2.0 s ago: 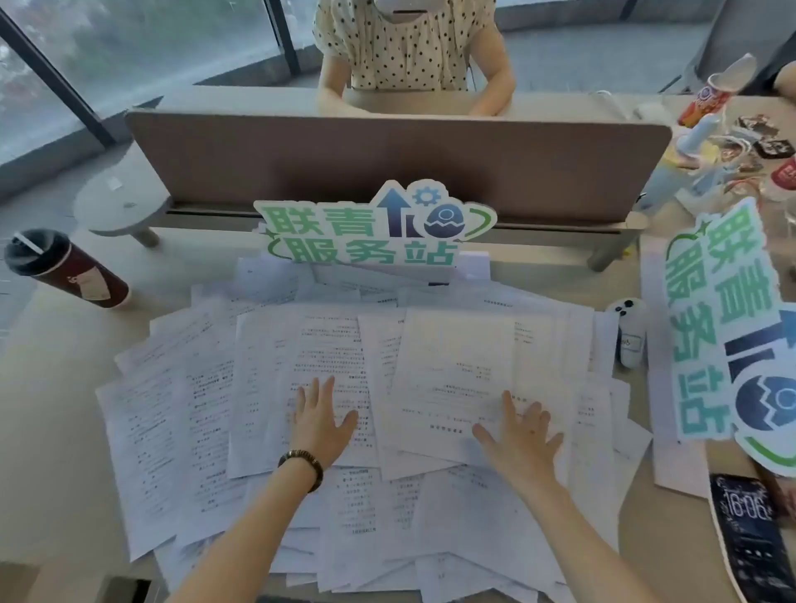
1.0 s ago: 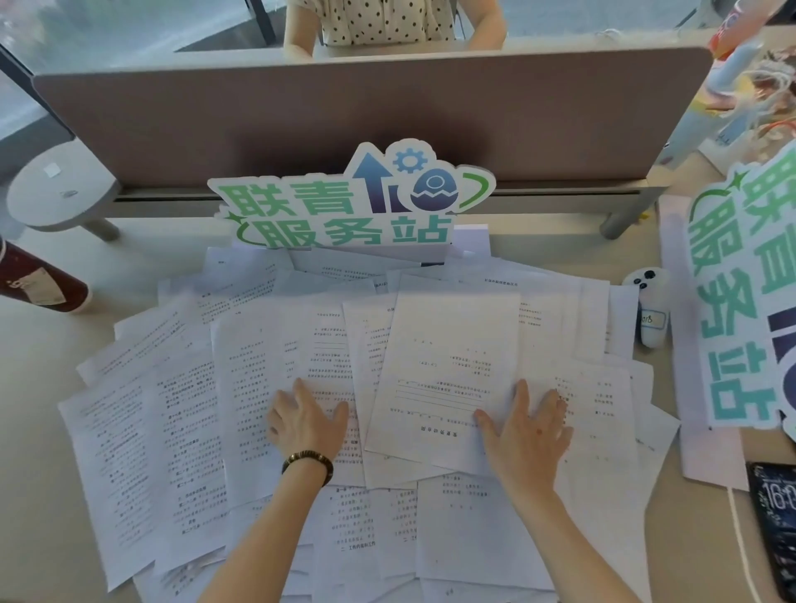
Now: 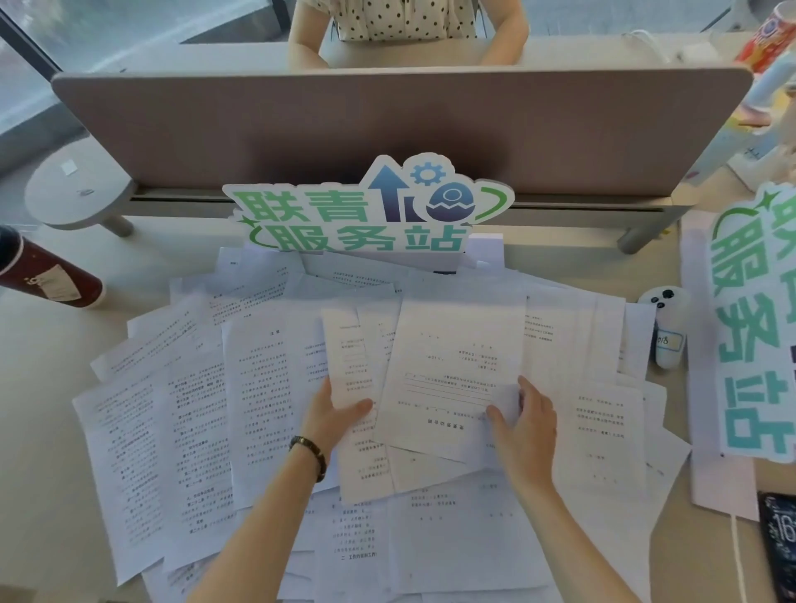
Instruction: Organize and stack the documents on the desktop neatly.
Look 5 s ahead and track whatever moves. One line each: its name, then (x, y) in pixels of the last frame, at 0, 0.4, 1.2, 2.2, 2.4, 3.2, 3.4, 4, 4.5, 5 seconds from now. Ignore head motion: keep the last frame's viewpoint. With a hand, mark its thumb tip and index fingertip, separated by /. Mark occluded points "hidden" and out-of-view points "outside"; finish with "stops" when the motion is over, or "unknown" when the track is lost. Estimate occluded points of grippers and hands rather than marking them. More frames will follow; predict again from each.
stack of printed documents: (429, 383) (437, 386) (431, 391) (449, 392) (447, 393) (450, 405) (446, 405) (438, 395) (430, 372) (433, 373)
left hand: (371, 401)/(358, 380) (383, 396)/(378, 382) (369, 401)/(373, 383) (391, 396)/(387, 393) (359, 397)/(333, 373) (404, 398)/(395, 383) (404, 398)/(385, 372) (395, 409)/(397, 391) (393, 387)/(397, 382) (393, 388)/(399, 377)
right hand: (490, 407)/(520, 380) (497, 395)/(503, 410) (489, 414)/(509, 392) (491, 405)/(517, 383) (502, 411)/(505, 412) (503, 403)/(507, 410) (493, 405)/(496, 411) (488, 405)/(491, 380) (474, 377)/(477, 380) (476, 390)/(475, 367)

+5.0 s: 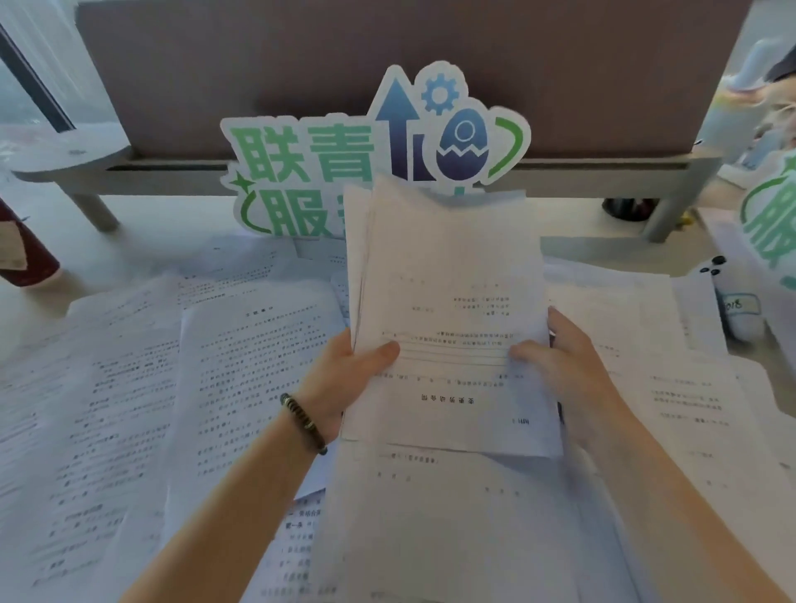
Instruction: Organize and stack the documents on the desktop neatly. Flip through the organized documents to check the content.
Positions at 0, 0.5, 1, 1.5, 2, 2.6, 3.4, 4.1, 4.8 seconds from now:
stack of printed documents: (450, 326) (454, 186) (416, 136) (406, 317) (412, 264) (399, 295) (374, 399) (374, 386) (367, 392)
bunch of printed form pages: hidden hidden hidden (461, 437) (461, 437) (461, 437) (461, 437) (513, 370) (530, 364)
left hand: (396, 347)/(404, 338) (347, 271)/(358, 266) (333, 259)/(338, 239) (334, 337)/(352, 314) (349, 298)/(364, 297) (339, 315)/(352, 324) (319, 391)/(326, 399) (312, 382)/(324, 388) (319, 389)/(328, 395)
right hand: (509, 353)/(505, 320) (546, 280)/(554, 246) (544, 227)/(558, 178) (528, 264)/(511, 237) (504, 256)/(494, 248) (482, 307)/(477, 295) (511, 410)/(547, 382) (541, 373)/(546, 366) (528, 376)/(531, 366)

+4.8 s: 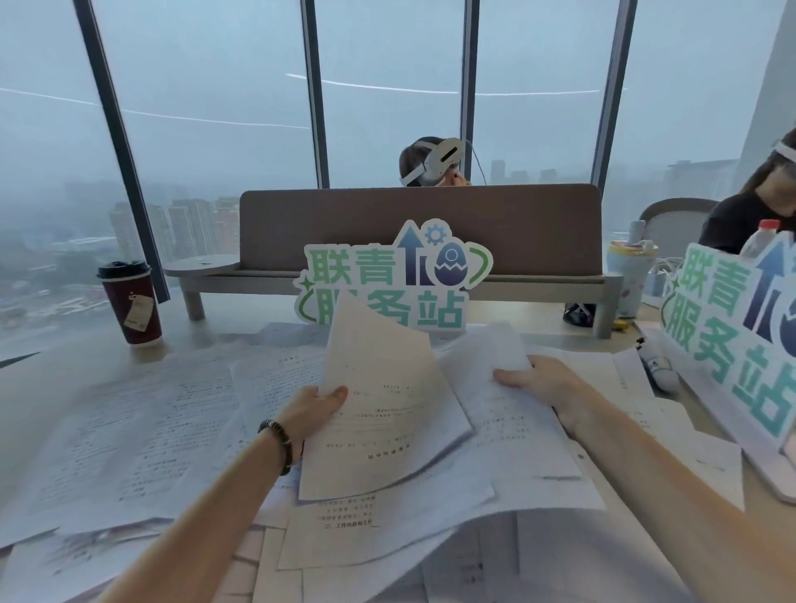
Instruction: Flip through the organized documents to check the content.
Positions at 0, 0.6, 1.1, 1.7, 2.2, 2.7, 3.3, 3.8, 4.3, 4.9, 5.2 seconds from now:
stack of printed documents: (379, 400) (369, 401) (400, 378) (405, 394) (401, 313) (401, 329) (400, 330) (403, 340) (405, 363) (392, 424) (394, 423)
bunch of printed form pages: (512, 423) (476, 307) (430, 372) hidden hidden hidden hidden hidden hidden hidden hidden
bunch of lightly printed sheets: hidden hidden hidden hidden hidden hidden hidden hidden (507, 396) (507, 396) (497, 382)
left hand: (346, 389)/(350, 403) (342, 385)/(347, 398) (328, 348)/(342, 369) (355, 377)/(361, 363) (351, 326)/(356, 317) (365, 365)/(368, 357) (364, 364)/(369, 356) (358, 360)/(367, 354) (357, 355)/(368, 355) (350, 396)/(359, 408) (353, 399)/(363, 410)
right hand: (489, 375)/(493, 373) (471, 240)/(459, 212) (466, 350)/(472, 336) (447, 357)/(446, 341) (450, 292)/(468, 281) (443, 295)/(467, 272) (447, 231)/(470, 155) (465, 251)/(502, 207) (467, 316)/(464, 311) (501, 402)/(532, 391) (501, 400)/(526, 363)

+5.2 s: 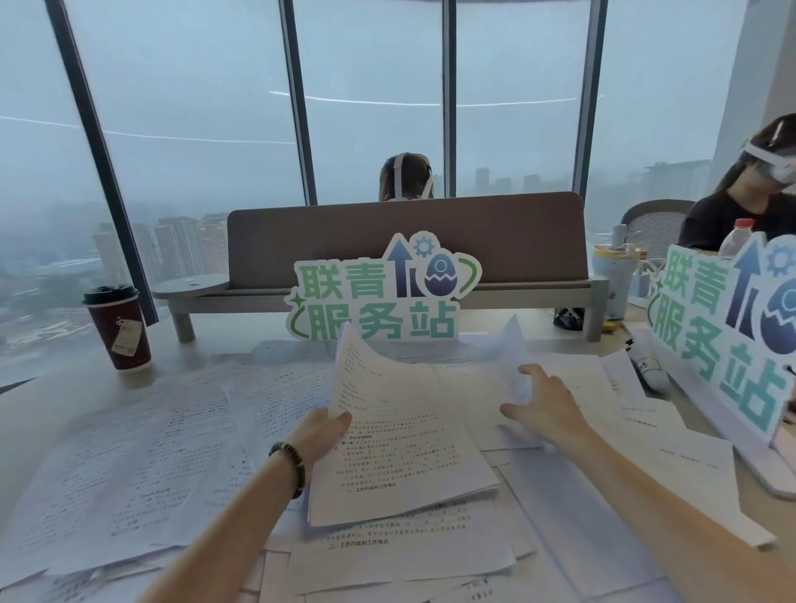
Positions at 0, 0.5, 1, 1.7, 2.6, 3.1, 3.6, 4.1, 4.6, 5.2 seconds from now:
stack of printed documents: (392, 438) (389, 428) (388, 434) (384, 411) (408, 395) (409, 398) (403, 396) (395, 336) (398, 359) (385, 423)
bunch of lightly printed sheets: (491, 395) (496, 388) (490, 350) (405, 359) (415, 373) (412, 380) hidden hidden hidden hidden
left hand: (350, 416)/(359, 426) (346, 409)/(357, 414) (349, 414)/(357, 421) (338, 361)/(352, 386) (351, 384)/(359, 384) (354, 381)/(360, 381) (359, 395)/(362, 387) (353, 372)/(355, 359) (367, 383)/(367, 373) (342, 405)/(349, 412)
right hand: (497, 409)/(520, 370) (512, 404)/(528, 402) (490, 336)/(491, 340) (491, 362)/(488, 353) (489, 375)/(491, 373) (492, 386)/(480, 378) (464, 405)/(460, 383) (457, 368)/(466, 313) (451, 276)/(499, 205) (482, 412)/(511, 438)

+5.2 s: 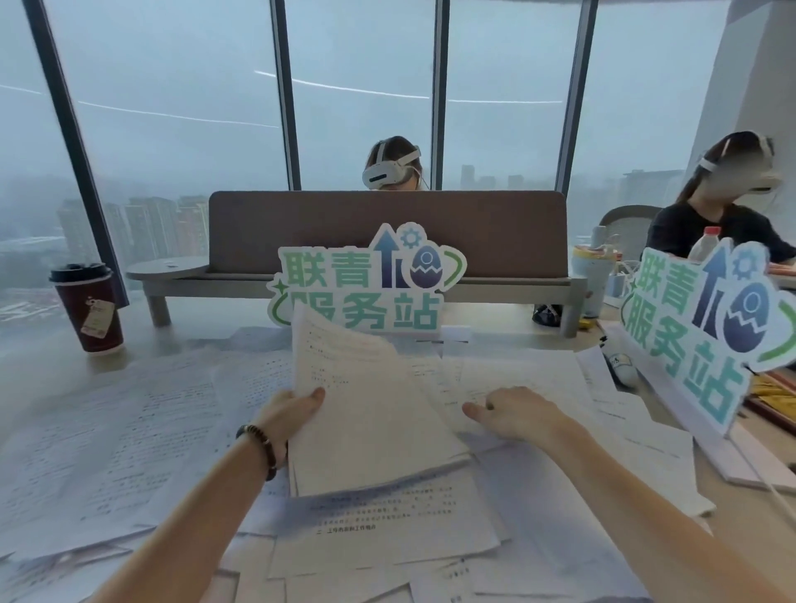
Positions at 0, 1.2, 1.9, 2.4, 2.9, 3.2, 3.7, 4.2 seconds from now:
stack of printed documents: (367, 410) (370, 415) (369, 416) (368, 405) (372, 408) (379, 409) (377, 424) (370, 416)
bunch of printed text sheets: (454, 392) (455, 386) (470, 397) (472, 369) (489, 407) (496, 406) (488, 382) (423, 351)
left hand: (325, 392)/(331, 399) (328, 399)/(332, 409) (325, 399)/(328, 411) (324, 393)/(330, 397) (331, 397)/(334, 403) (336, 400)/(343, 400) (336, 411)/(341, 414) (334, 382)/(344, 394)
right hand: (463, 402)/(489, 427) (478, 397)/(480, 393) (498, 393)/(522, 401) (507, 381)/(515, 398) (512, 390)/(528, 393) (508, 400)/(522, 395) (490, 341)/(484, 350) (464, 294)/(451, 294)

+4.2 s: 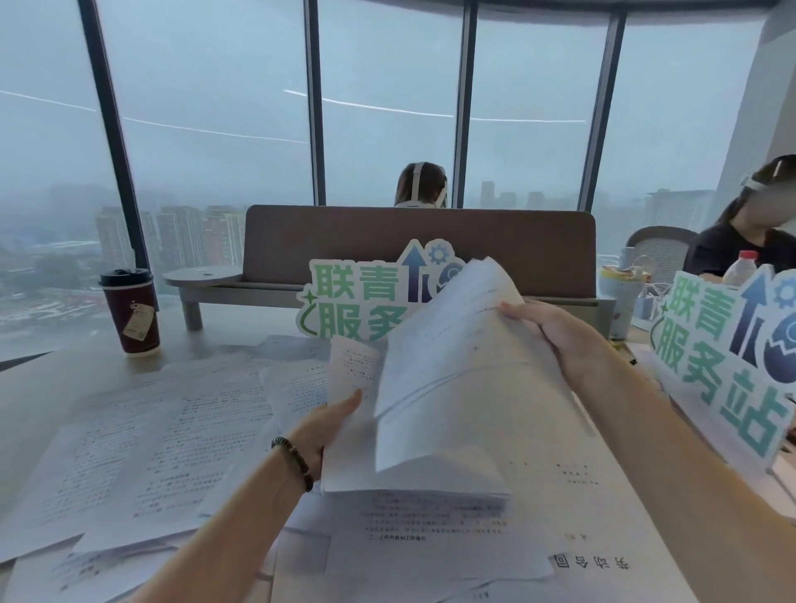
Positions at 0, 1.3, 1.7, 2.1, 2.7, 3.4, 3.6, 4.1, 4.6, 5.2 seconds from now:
stack of printed documents: (398, 429) (433, 366) (431, 348) (430, 365) (413, 352) (384, 411) (383, 413) (383, 411) (379, 403) (392, 420)
bunch of printed contract pages: (435, 528) (435, 528) (435, 528) (435, 528) (435, 528) (435, 528) (443, 516) (437, 516) (510, 459) (522, 465)
left hand: (364, 393)/(373, 405) (386, 383)/(392, 367) (390, 356)/(392, 346) (392, 377)/(395, 370) (383, 371)/(387, 380) (342, 405)/(343, 416) (341, 405)/(343, 419) (341, 405)/(343, 417) (339, 403)/(342, 410) (347, 410)/(346, 423)
right hand: (497, 312)/(483, 311) (487, 366)/(483, 351) (475, 353)/(497, 319) (481, 344)/(508, 303) (458, 385)/(472, 369) (478, 434)/(496, 425) (471, 450)/(480, 412) (473, 454)/(478, 405) (524, 430)/(545, 422) (535, 432)/(550, 428)

